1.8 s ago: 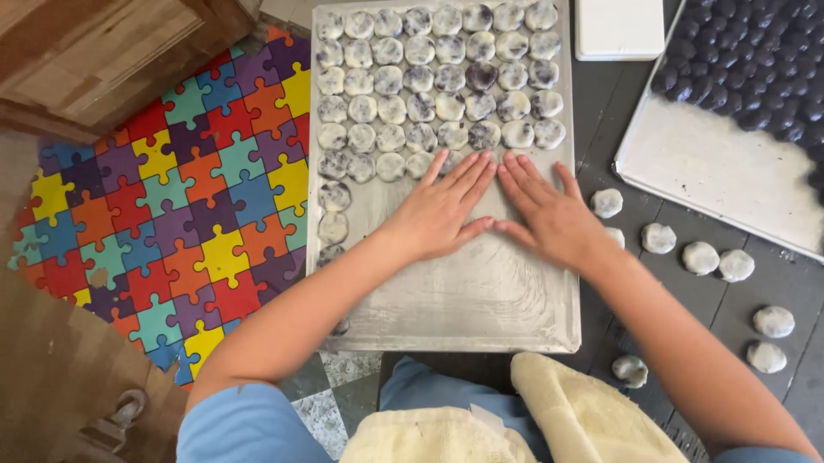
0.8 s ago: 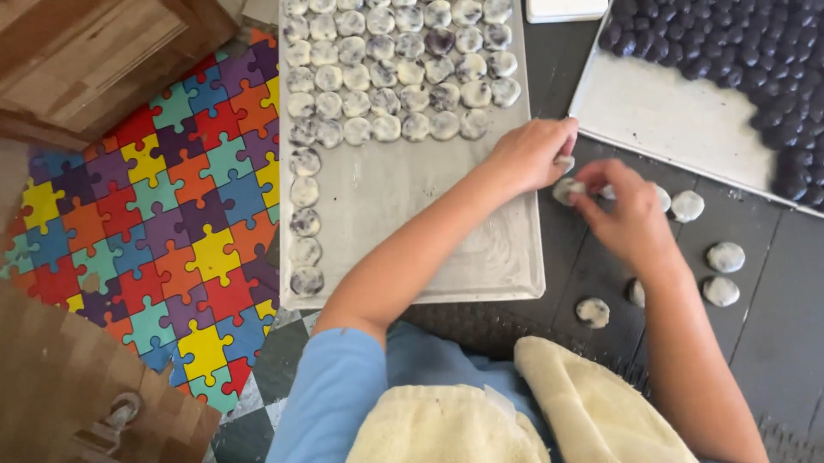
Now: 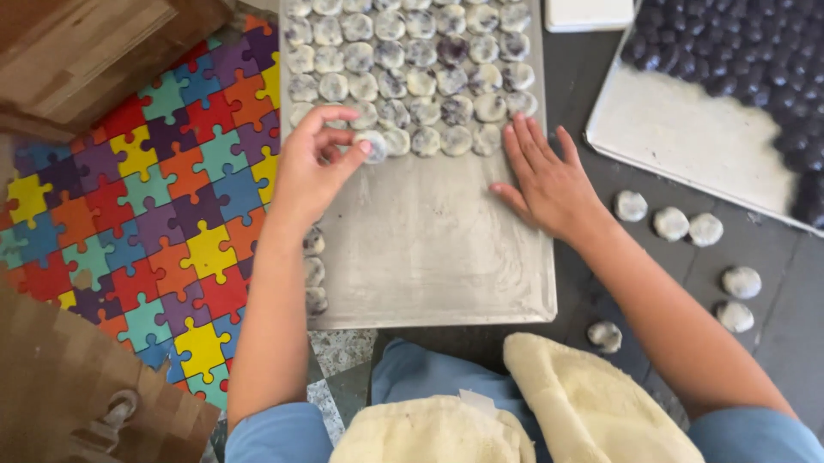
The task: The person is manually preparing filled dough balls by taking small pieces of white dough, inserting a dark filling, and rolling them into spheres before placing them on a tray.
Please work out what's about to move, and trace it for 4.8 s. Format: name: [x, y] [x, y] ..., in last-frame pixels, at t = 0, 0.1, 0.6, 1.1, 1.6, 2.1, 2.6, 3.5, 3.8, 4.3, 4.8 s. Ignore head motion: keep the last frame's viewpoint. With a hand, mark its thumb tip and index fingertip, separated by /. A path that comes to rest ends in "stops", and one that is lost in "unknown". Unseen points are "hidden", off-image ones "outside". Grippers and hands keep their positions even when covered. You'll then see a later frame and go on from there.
filled dough disc: [369, 147] [376, 153] [294, 179] [324, 182] hidden hidden hidden [330, 183] stops
filled dough disc: [545, 172] [540, 167] [516, 141] stops
filled dough disc: [630, 206] [630, 206] [632, 213] [353, 176] [357, 179] stops
filled dough disc: [669, 224] [669, 224] [669, 224] [669, 224] [669, 224] [669, 224] [669, 224] [460, 163] [388, 181] hidden hidden
filled dough disc: [704, 229] [704, 229] [704, 229] [704, 229] [704, 229] [704, 229] [704, 229] [604, 229] [426, 173] [413, 175] [416, 177]
left hand: [369, 147]/[358, 117] [375, 152]/[365, 124] [293, 180]/[278, 149] [332, 193]/[328, 171] [349, 217]/[335, 170] [349, 216]/[339, 174] [410, 164]/[400, 157] [469, 201]/[477, 168] [386, 187]/[385, 168] [411, 209]/[394, 154] [406, 192]/[398, 130]
right hand: [491, 187]/[505, 128] [519, 173]/[514, 129] [633, 213]/[636, 196] [360, 183]/[356, 159] [348, 236]/[336, 181] [379, 201]/[354, 164] [779, 257]/[773, 237] [606, 242]/[610, 203] [427, 173]/[433, 158] [396, 211]/[405, 149] [413, 181]/[408, 134]

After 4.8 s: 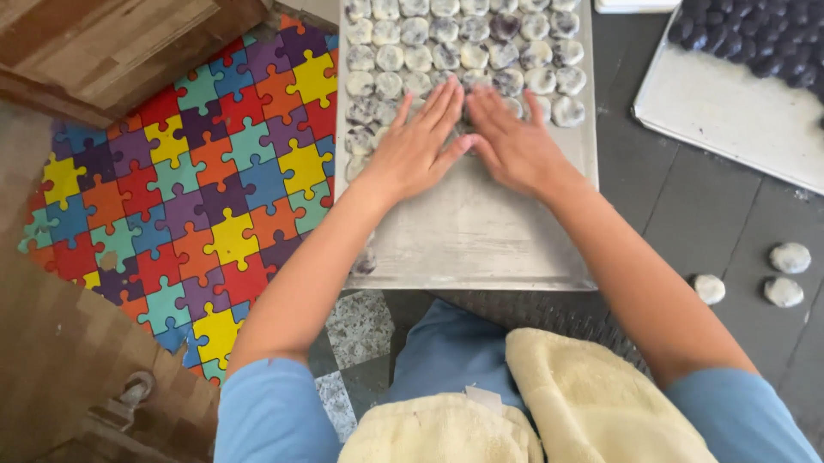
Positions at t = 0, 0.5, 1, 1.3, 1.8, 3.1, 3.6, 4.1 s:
filled dough disc: [789, 257] [789, 257] [788, 257] [769, 246] [532, 140] stops
filled dough disc: [783, 292] [783, 292] [783, 292] [783, 292] [783, 292] [783, 292] [776, 289] [572, 147]
filled dough disc: [656, 308] [656, 308] [656, 308] [656, 308] [656, 308] [656, 308] [590, 273] [510, 230]
filled dough disc: [708, 288] [708, 288] [696, 285] [687, 283] [507, 139] stops
left hand: [473, 142]/[463, 88] [501, 130]/[497, 83] [692, 281]/[708, 290] [687, 291]/[689, 275] [511, 142]/[505, 128] [616, 242]/[638, 197] [613, 307]/[646, 315] [510, 247]/[510, 214]
right hand: [472, 140]/[469, 96] [728, 165]/[742, 113] [793, 259]/[812, 234] [763, 247]/[775, 239] [532, 136]/[540, 127] [783, 313]/[775, 303] [774, 291]/[794, 284] [578, 150]/[587, 134]

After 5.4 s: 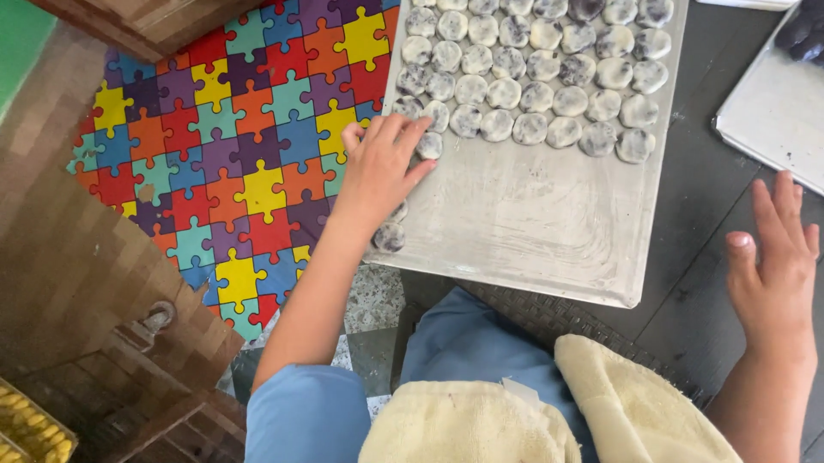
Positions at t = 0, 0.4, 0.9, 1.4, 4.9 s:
filled dough disc: [429, 145] [460, 149] [513, 156] stops
left hand: [433, 167]/[426, 122] [483, 213]/[448, 137] [666, 186]/[695, 125] outside [789, 228]/[820, 229]
right hand: [737, 234]/[758, 185] [779, 250]/[808, 203] outside outside unknown

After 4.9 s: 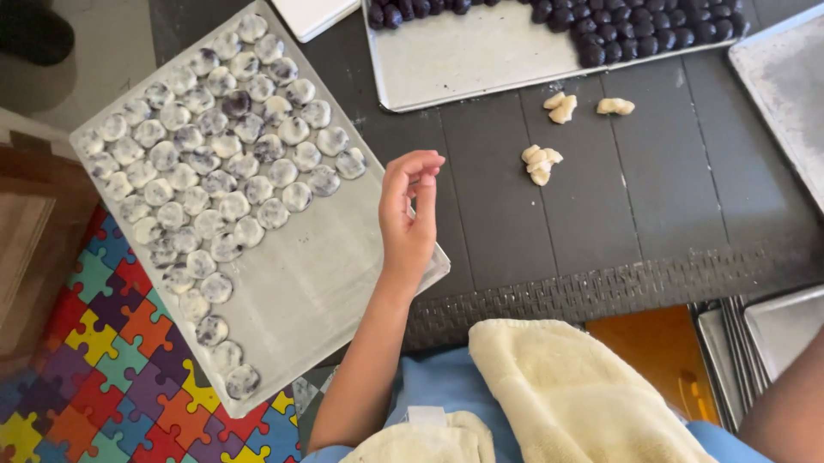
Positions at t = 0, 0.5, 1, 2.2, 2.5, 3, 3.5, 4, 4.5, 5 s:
small white dough piece: hidden hidden hidden hidden [473, 148] [444, 161] stops
small white dough piece: hidden hidden hidden hidden [493, 170] [487, 244] stops
small white dough piece: [532, 154] [532, 154] [532, 154] [532, 154] [532, 154] [532, 154] [527, 162] [508, 171] [487, 181] [464, 192]
small white dough piece: hidden hidden hidden hidden hidden hidden hidden hidden [496, 166] [474, 175]
small white dough piece: [552, 156] [552, 156] [552, 156] [552, 156] [552, 156] [552, 156] [553, 168] [565, 173] [591, 170] [563, 191]
left hand: [427, 175]/[440, 162] [421, 180]/[434, 167] [439, 175]/[454, 162] [435, 119]/[442, 114] [452, 156]/[468, 136] [460, 158]/[453, 138] [524, 171]/[532, 153] [532, 172]/[526, 133] [509, 174]/[511, 148] [540, 200]/[552, 187]

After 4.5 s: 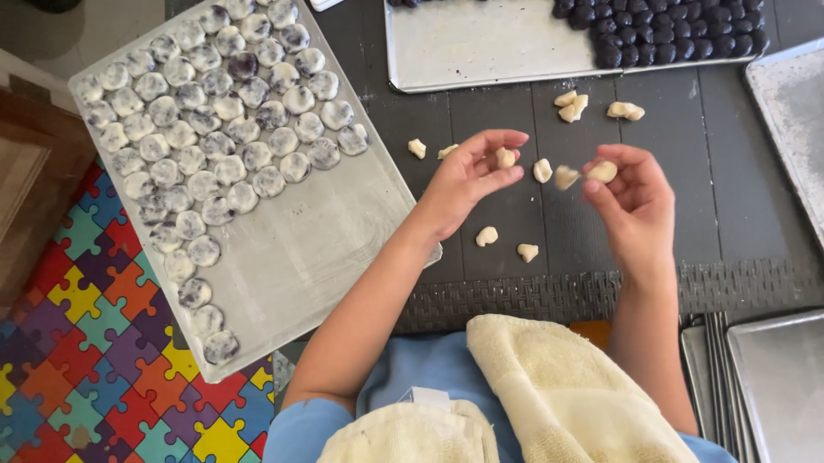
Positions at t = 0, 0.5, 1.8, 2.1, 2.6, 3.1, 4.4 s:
small white dough piece: [489, 173] [467, 180] stops
small white dough piece: [505, 158] [478, 164] stops
small white dough piece: [601, 171] [570, 190] hidden [599, 188] stops
small white dough piece: [564, 98] [564, 98] [564, 98] [566, 100] [500, 106] [471, 116] [471, 116]
small white dough piece: hidden hidden hidden hidden [658, 128] [561, 196] [561, 196]
small white dough piece: [617, 109] [617, 109] [617, 109] [617, 109] [617, 109] [617, 109] [573, 119]
small white dough piece: [635, 112] [635, 112] [635, 112] [635, 112] [635, 112] [632, 118] [634, 197]
left hand: [517, 168]/[522, 141] [546, 197]/[559, 186] [548, 102]/[554, 109] [556, 105]/[584, 84] [511, 77]/[494, 119] [584, 125]/[603, 96] [570, 130]/[589, 103]
right hand: [585, 179]/[596, 153] [571, 181]/[562, 166] [535, 185]/[531, 184] [591, 110]/[592, 94] [676, 114]/[644, 126] [631, 128]/[640, 102] [622, 140]/[608, 113]

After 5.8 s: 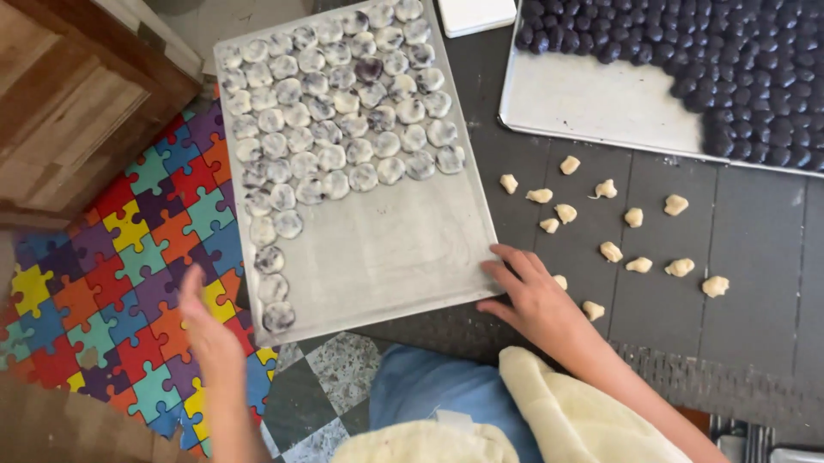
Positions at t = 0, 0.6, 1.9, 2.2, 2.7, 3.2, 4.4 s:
metal tray of filled dough discs: [360, 172] [361, 147] [359, 139] stops
dark purple filling ball: hidden hidden hidden hidden [724, 148] [682, 99] hidden
dark purple filling ball: hidden hidden hidden hidden [735, 158] outside [676, 208]
left hand: [191, 303]/[199, 262] [223, 291]/[203, 253] [567, 302]/[566, 286] [670, 221]/[670, 206] [719, 150]/[718, 149] [679, 96]/[699, 84] [717, 150]/[723, 140]
right hand: [481, 309]/[486, 269] [484, 273]/[495, 254] [585, 322]/[607, 308] [747, 235]/[749, 235] [733, 168]/[742, 149] outside [761, 165]/[767, 147]

